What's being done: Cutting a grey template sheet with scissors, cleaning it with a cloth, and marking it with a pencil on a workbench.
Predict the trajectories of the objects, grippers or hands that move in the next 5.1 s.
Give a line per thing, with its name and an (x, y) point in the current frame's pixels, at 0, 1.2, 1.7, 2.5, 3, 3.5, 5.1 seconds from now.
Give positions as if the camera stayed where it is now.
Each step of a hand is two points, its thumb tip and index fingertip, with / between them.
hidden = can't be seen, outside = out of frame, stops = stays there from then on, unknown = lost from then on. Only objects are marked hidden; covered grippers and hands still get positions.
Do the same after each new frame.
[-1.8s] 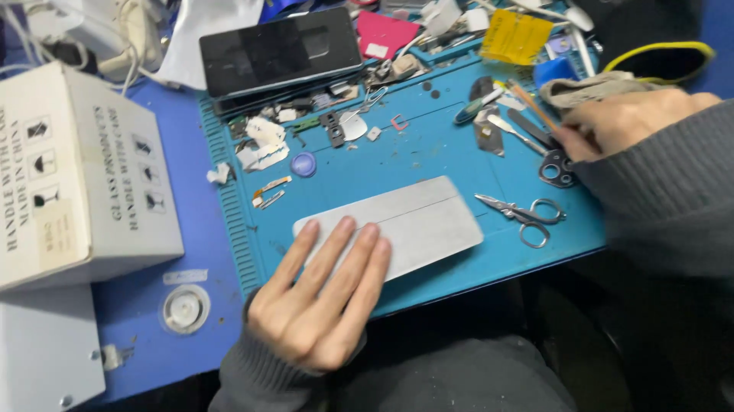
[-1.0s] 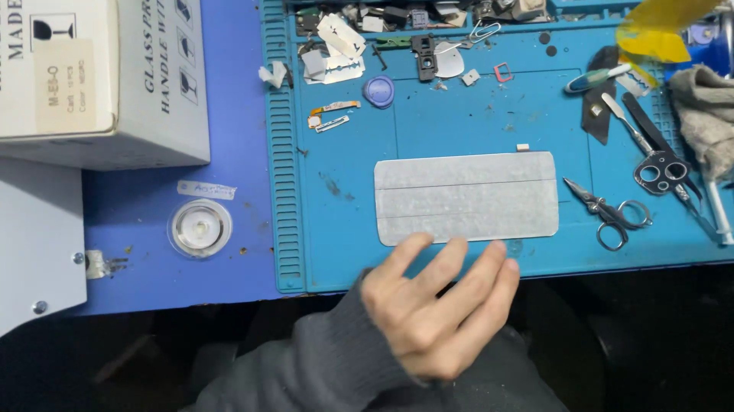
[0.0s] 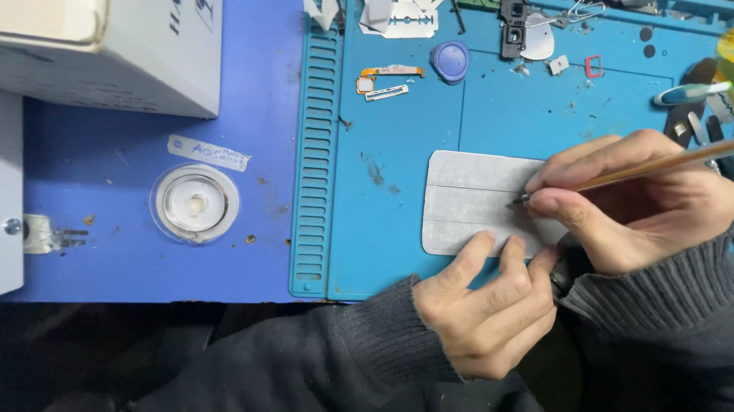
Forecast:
orange striped pencil: (642, 171) (620, 181) (619, 180) (629, 192) (637, 176) (638, 179) outside
left hand: (550, 288)/(539, 273) (545, 275)/(534, 262) (544, 275)/(535, 262) (547, 276)/(536, 261) (551, 276)/(542, 257) (552, 272)/(544, 258) (632, 339)/(612, 325)
right hand: (536, 190)/(561, 177) (531, 196)/(540, 205) (526, 193)/(541, 199) (532, 197)/(541, 210) (545, 186)/(559, 194) (545, 187)/(561, 196) (726, 286)/(733, 267)

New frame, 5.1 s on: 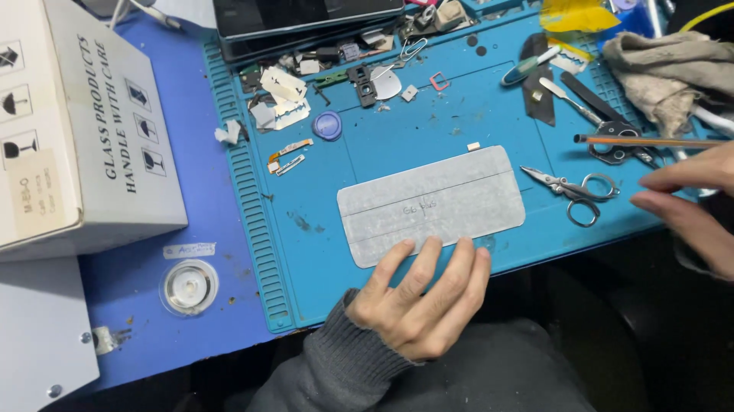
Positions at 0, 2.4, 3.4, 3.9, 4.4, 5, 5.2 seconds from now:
grey phone-shaped template sheet: (431, 206) (431, 206) (431, 206) (431, 206) (431, 206) (420, 223) (420, 227)
right hand: (639, 199)/(639, 181) (593, 188)/(599, 177) (585, 185)/(588, 174) (582, 184)/(586, 175) (591, 194)/(603, 186) (494, 244)/(483, 220) (519, 217)/(517, 194)

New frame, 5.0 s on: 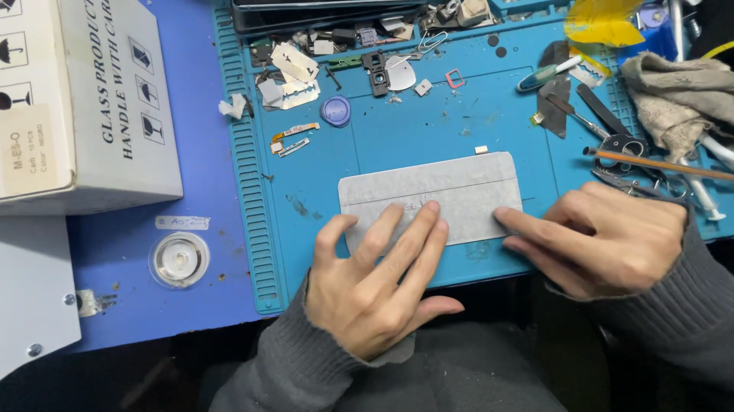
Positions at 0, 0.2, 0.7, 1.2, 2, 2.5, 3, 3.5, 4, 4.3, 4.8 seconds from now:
grey phone-shaped template sheet: (431, 205) (430, 210) (430, 221) (426, 204) stops
grey-beige cleaning cloth: (681, 101) (681, 101) (681, 101) (702, 112) (525, 408) (500, 374) (493, 218) (485, 210) (458, 219) (441, 199) (415, 223)
left hand: (473, 302)/(439, 225) (407, 257)/(376, 191) (418, 263)/(377, 167) (473, 334)/(481, 275) (508, 410)/(505, 400) (513, 354)/(505, 372) (461, 337)/(451, 219) (477, 310)/(455, 220) (448, 305)/(431, 243) (427, 302)/(398, 238) (382, 271)/(351, 225)
right hand: (506, 234)/(499, 208) (535, 209)/(536, 186) (619, 243)/(618, 209) outside outside/(520, 366) outside/(505, 359) (541, 250)/(508, 219) (536, 275)/(493, 211) (506, 263)/(471, 226) (483, 239)/(451, 198) (479, 290)/(427, 223)

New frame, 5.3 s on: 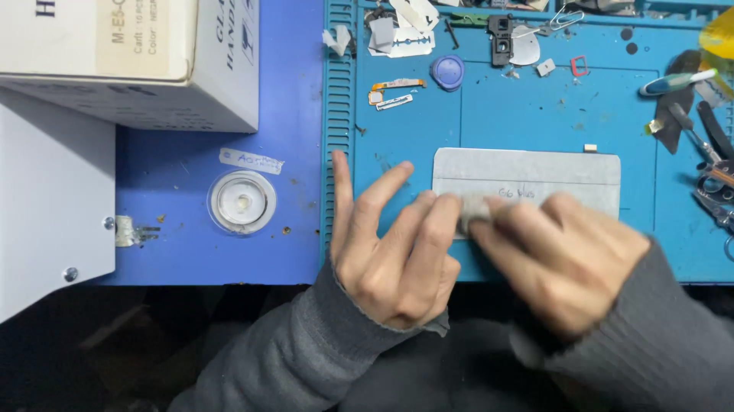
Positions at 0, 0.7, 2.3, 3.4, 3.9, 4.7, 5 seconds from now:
grey phone-shaped template sheet: (526, 196) (526, 196) (526, 196) (526, 196) (535, 200) (498, 123) (483, 144)
grey-beige cleaning cloth: (474, 212) (430, 196) (650, 201) outside outside stops
left hand: (410, 242)/(450, 203) (378, 247)/(413, 225) (518, 283)/(544, 205) (552, 286)/(553, 191) (553, 239)/(559, 112) (505, 138)/(474, 122) (491, 163)/(453, 91)
right hand: (498, 259)/(472, 215) (456, 230)/(442, 204) (630, 267)/(630, 200) outside outside outside outside

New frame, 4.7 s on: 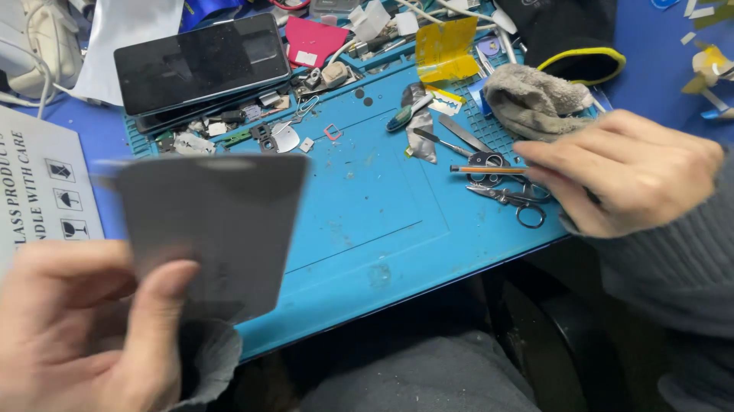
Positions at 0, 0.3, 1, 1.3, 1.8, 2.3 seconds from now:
grey phone-shaped template sheet: (209, 238) (244, 241) (292, 254) (308, 254) (312, 259) (310, 262)
left hand: (182, 260)/(144, 264) (216, 266)/(198, 218) (277, 266)/(231, 221) (294, 269)/(266, 240) (298, 277)/(273, 251) (296, 283)/(276, 260)
right hand: (526, 158)/(517, 144) (486, 155)/(474, 135) (563, 109)/(574, 97) (524, 115)/(563, 105) (516, 115)/(548, 106) (521, 120)/(545, 109)

